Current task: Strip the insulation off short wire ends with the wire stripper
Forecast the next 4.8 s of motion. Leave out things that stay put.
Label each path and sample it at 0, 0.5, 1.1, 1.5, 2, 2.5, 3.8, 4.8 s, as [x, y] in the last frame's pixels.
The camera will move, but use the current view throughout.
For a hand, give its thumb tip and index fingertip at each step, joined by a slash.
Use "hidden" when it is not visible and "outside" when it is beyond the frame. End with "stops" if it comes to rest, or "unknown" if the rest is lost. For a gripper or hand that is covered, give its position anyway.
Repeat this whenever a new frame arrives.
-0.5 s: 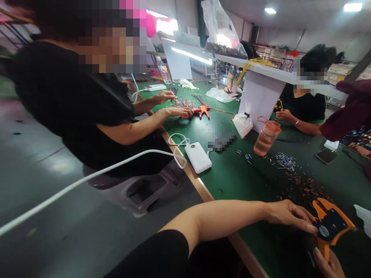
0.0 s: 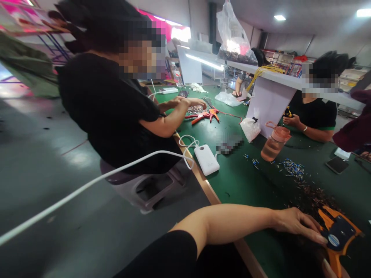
yellow and blue wire stripper: hidden hidden [330, 239] [326, 239] [326, 240] [324, 244] [331, 246] [337, 245]
bunch of short thin black wires: hidden hidden [294, 199] [298, 204] [300, 209] [301, 213] [300, 217] [307, 222]
left hand: [326, 243]/[319, 242] [325, 236]/[318, 237] [304, 192]/[298, 193] [307, 199]/[298, 200] [308, 202]/[300, 205] [310, 206]/[302, 208] [312, 210]/[306, 213] [317, 218]/[308, 222]

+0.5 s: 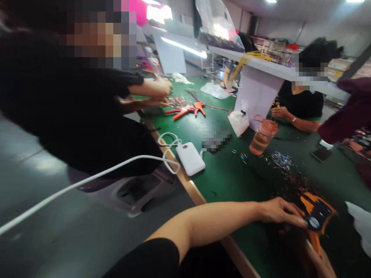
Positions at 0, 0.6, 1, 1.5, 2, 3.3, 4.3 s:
yellow and blue wire stripper: hidden [312, 228] [309, 228] [309, 229] [307, 233] [313, 234] [319, 232]
bunch of short thin black wires: hidden [280, 192] [284, 198] [285, 202] [287, 206] [285, 210] [292, 214]
left hand: [308, 227]/[302, 226] [289, 185]/[284, 186] [292, 193]/[284, 193] [293, 195]/[286, 198] [295, 199]/[288, 200] [296, 203]/[292, 205] [301, 210]/[293, 214]

